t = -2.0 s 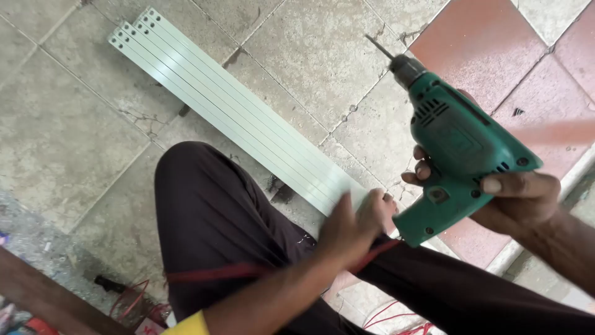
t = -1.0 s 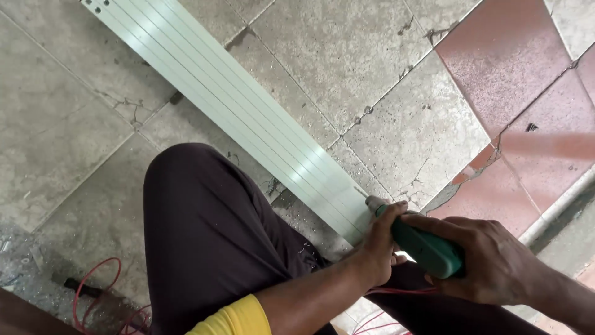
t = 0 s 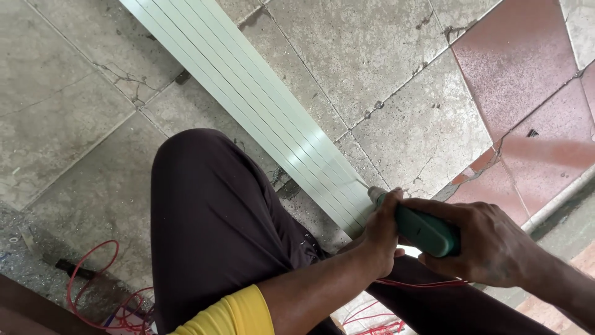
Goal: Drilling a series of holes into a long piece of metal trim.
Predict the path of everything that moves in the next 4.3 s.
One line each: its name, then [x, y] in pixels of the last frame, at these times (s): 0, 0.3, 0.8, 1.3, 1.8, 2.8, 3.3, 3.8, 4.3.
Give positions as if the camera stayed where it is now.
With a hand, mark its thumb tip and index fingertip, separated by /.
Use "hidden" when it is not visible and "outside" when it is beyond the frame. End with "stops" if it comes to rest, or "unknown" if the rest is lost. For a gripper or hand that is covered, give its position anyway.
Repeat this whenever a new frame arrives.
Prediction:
small green corded drill with thin twist bit: [420, 228] [424, 230] [422, 236] [417, 238] [416, 245] [411, 248] [412, 253] [419, 262] [413, 258]
left hand: [398, 191]/[405, 208] [399, 195]/[406, 211] [393, 195]/[407, 207] [390, 202]/[395, 204] [389, 206]/[400, 209] [387, 208]/[397, 213] [385, 212]/[401, 215] [393, 217]/[404, 221] [386, 220]/[400, 229]
right hand: [420, 261]/[407, 206] [424, 264]/[412, 207] [416, 279]/[410, 210] [421, 277]/[401, 214] [420, 280]/[398, 221] [413, 282]/[393, 220] [419, 286]/[396, 226] [424, 299]/[399, 236] [424, 295]/[397, 233]

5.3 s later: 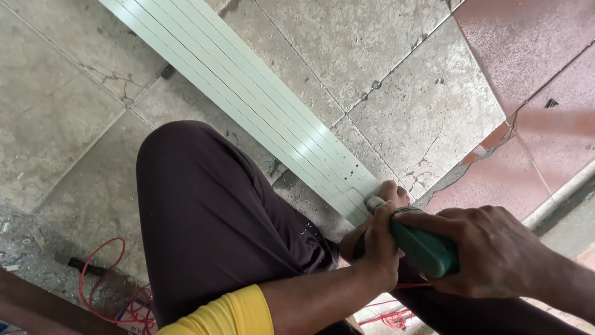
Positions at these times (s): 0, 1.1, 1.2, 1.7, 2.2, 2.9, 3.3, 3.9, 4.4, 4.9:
small green corded drill with thin twist bit: [419, 243] [419, 244] [418, 244] [435, 236] [428, 237] [423, 236] [440, 237] [438, 237] [429, 242] [407, 253]
left hand: [390, 206]/[405, 210] [391, 204]/[401, 202] [390, 203]/[399, 202] [406, 199]/[407, 198] [401, 198]/[404, 195] [398, 202]/[406, 197] [407, 197]/[412, 198] [404, 198]/[410, 200] [403, 201]/[407, 198] [368, 207]/[390, 209]
right hand: [432, 284]/[403, 223] [427, 281]/[401, 219] [426, 281]/[400, 221] [434, 283]/[417, 211] [432, 276]/[407, 215] [419, 272]/[403, 214] [443, 285]/[425, 216] [429, 275]/[419, 212] [430, 274]/[410, 214] [417, 300]/[381, 224]

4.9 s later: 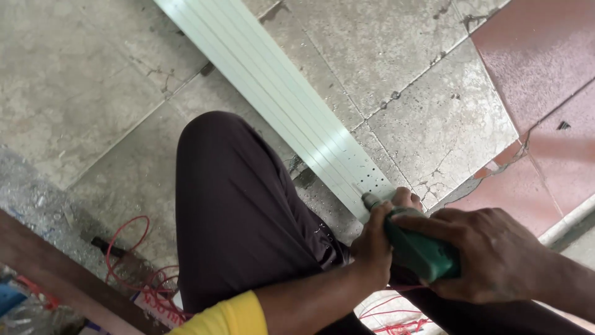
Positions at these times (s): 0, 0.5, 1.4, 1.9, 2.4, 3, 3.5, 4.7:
small green corded drill with thin twist bit: [418, 247] [408, 233] [408, 240] [418, 244] [412, 250] [410, 240] [408, 250] [405, 247]
left hand: [383, 203]/[402, 209] [376, 196]/[404, 198] [378, 203]/[405, 203] [389, 206]/[408, 207] [394, 213]/[407, 209] [383, 208]/[407, 209] [377, 217]/[394, 220] [386, 213]/[405, 218]
right hand: [428, 286]/[396, 216] [417, 275]/[387, 208] [428, 277]/[390, 212] [433, 280]/[395, 218] [424, 291]/[395, 225] [419, 276]/[394, 215] [408, 293]/[385, 226] [409, 288]/[384, 219]

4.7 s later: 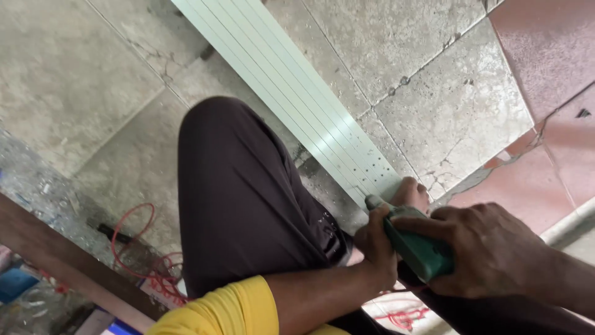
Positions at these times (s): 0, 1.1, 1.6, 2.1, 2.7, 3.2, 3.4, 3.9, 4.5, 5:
small green corded drill with thin twist bit: [417, 243] [414, 239] [413, 254] [410, 247] [410, 250] [407, 242] [406, 239] [403, 239] [413, 206] [245, 134]
left hand: [398, 207]/[417, 212] [383, 203]/[412, 206] [378, 210]/[399, 211] [378, 213]/[398, 215] [376, 214]/[400, 220] [373, 205]/[407, 205] [373, 201]/[409, 201] [370, 201]/[408, 195] [373, 151]/[423, 146] [261, 102]/[302, 97]
right hand: [423, 285]/[398, 214] [417, 276]/[391, 212] [427, 291]/[392, 230] [422, 286]/[388, 221] [422, 287]/[386, 223] [413, 284]/[383, 216] [407, 282]/[382, 215] [402, 281]/[377, 217] outside [463, 245]/[467, 236]

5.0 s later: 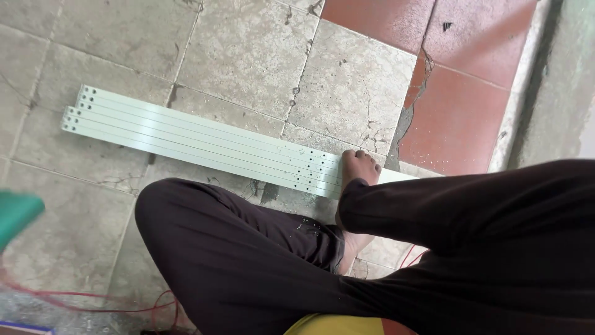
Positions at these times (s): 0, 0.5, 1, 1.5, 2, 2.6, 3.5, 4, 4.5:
small green corded drill with thin twist bit: [13, 216] [40, 318] [113, 258] [115, 275] [135, 283] stops
large green corded drill with short thick bit: hidden hidden outside [445, 258] [397, 72] [294, 141] [294, 138] [294, 142] [280, 153]
left hand: [3, 195]/[65, 172] [1, 296]/[25, 284] [119, 251]/[102, 258] [127, 271]/[122, 283] [233, 181]/[194, 153] [297, 164]/[257, 123] [298, 158]/[255, 125] [301, 168]/[260, 122] [293, 168]/[250, 130]
right hand: [380, 165]/[380, 156] [342, 172]/[340, 164] outside unknown

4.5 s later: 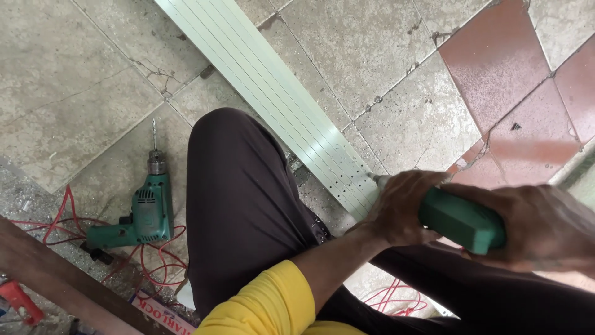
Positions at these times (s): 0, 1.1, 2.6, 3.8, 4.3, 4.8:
large green corded drill with short thick bit: [451, 214] [454, 193] [449, 204] [445, 231] [451, 197] [451, 195]
left hand: [447, 233]/[449, 176] [400, 169]/[435, 182] [400, 177]/[430, 186] [464, 224]/[470, 198] [399, 166]/[430, 180] [396, 164]/[430, 177]
right hand: [470, 255]/[450, 190] [475, 234]/[462, 171] [484, 247]/[450, 186] [501, 255]/[470, 215] [473, 245]/[459, 176] [469, 240]/[452, 169]

